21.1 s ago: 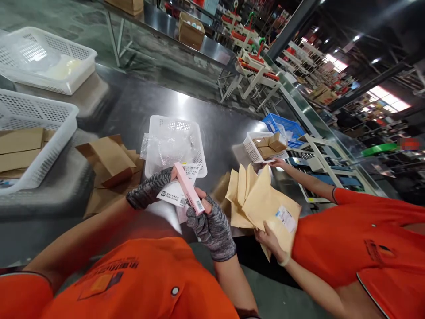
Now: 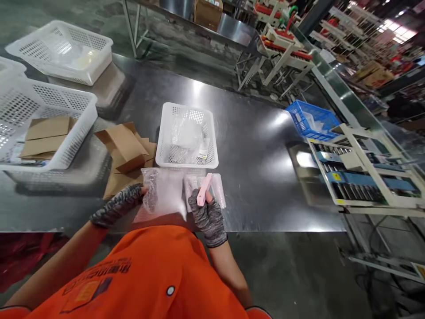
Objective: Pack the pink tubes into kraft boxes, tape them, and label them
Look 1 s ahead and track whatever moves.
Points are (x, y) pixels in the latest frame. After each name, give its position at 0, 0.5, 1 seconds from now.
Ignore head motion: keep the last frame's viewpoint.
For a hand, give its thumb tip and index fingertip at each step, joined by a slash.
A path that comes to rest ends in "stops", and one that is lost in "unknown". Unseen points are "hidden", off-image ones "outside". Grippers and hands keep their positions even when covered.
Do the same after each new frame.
slim pink tube box: (204, 189) (198, 195) (189, 185)
left hand: (151, 189)/(147, 191) (155, 190)/(152, 187) (154, 185)/(155, 188)
right hand: (200, 190)/(199, 194) (196, 197)/(191, 188) (200, 199)/(196, 187)

